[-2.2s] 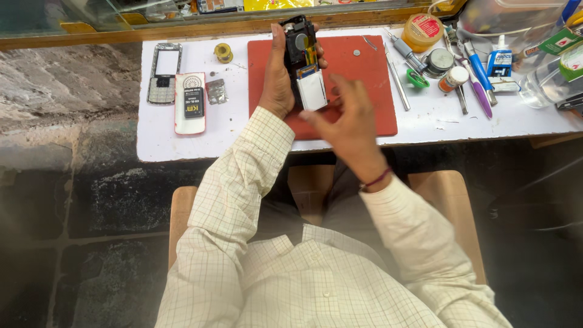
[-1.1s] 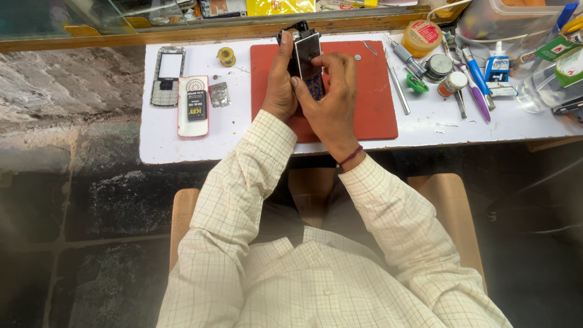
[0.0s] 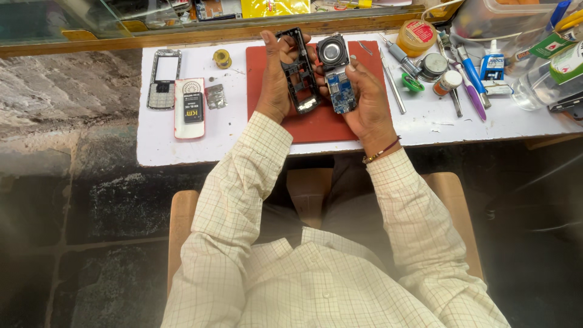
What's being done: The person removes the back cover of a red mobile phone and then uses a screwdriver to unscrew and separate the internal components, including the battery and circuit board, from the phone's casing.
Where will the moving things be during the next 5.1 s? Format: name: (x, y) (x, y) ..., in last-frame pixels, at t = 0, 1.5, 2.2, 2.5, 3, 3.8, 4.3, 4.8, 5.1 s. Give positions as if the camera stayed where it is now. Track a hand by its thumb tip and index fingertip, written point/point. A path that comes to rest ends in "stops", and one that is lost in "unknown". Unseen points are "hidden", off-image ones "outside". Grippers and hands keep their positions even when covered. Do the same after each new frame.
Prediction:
black phone housing frame: (297, 70) (197, 70) (207, 79) (204, 79) (193, 76) stops
blue circuit board with speaker and screen: (337, 74) (332, 77) (325, 79) (333, 79) (337, 79) (320, 83) stops
left hand: (264, 37)/(307, 42) (247, 64)/(231, 45) (300, 102)/(291, 83) (235, 101)/(219, 82) (198, 106)/(195, 93) (319, 119)/(308, 95) (328, 125)/(320, 109) (331, 123)/(330, 124) (329, 123)/(323, 115)
right hand: (349, 68)/(336, 60) (347, 71)/(337, 58) (334, 78)/(333, 55) (342, 77)/(330, 64) (343, 76)/(331, 65) (325, 81)/(329, 54) stops

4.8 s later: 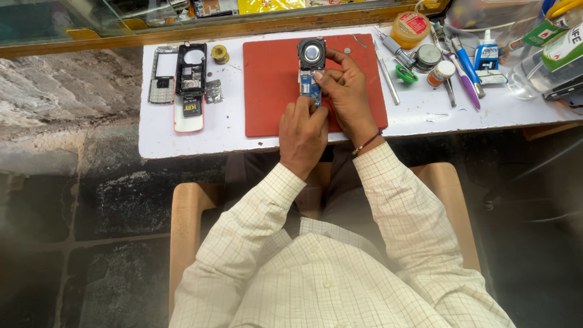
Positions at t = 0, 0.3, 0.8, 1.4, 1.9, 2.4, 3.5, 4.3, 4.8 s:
blue circuit board with speaker and screen: (311, 75) (310, 75) (309, 77) (307, 74) (308, 75) (308, 76) (311, 84) (312, 88) (312, 89)
left hand: (325, 114)/(323, 115) (322, 114)/(316, 105) (306, 82)/(304, 74) (302, 80)/(301, 71) (303, 82)/(302, 72) (300, 79)/(302, 74) (303, 86)/(301, 78) (307, 100)/(305, 95) (304, 99)/(308, 92)
right hand: (316, 72)/(322, 51) (318, 72)/(322, 52) (318, 73)/(317, 59) (323, 109)/(323, 81) (323, 106)/(322, 87) (315, 97)/(317, 84) (317, 98)/(318, 88) (321, 101)/(325, 93) (320, 100)/(323, 97)

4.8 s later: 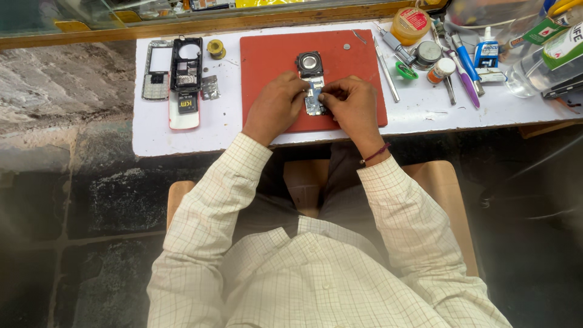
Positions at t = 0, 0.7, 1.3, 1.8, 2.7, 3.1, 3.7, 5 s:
left hand: (304, 93)/(308, 87) (290, 98)/(306, 87) (287, 109)/(301, 93) (296, 103)/(301, 84) (279, 118)/(273, 104) (297, 116)/(292, 101) (309, 110)/(306, 102) (307, 114)/(311, 98)
right hand: (321, 95)/(324, 92) (321, 90)/(321, 87) (322, 102)/(320, 95) (327, 95)/(325, 87) (365, 100)/(367, 91) (343, 105)/(345, 96) (322, 111)/(322, 98) (323, 111)/(323, 97)

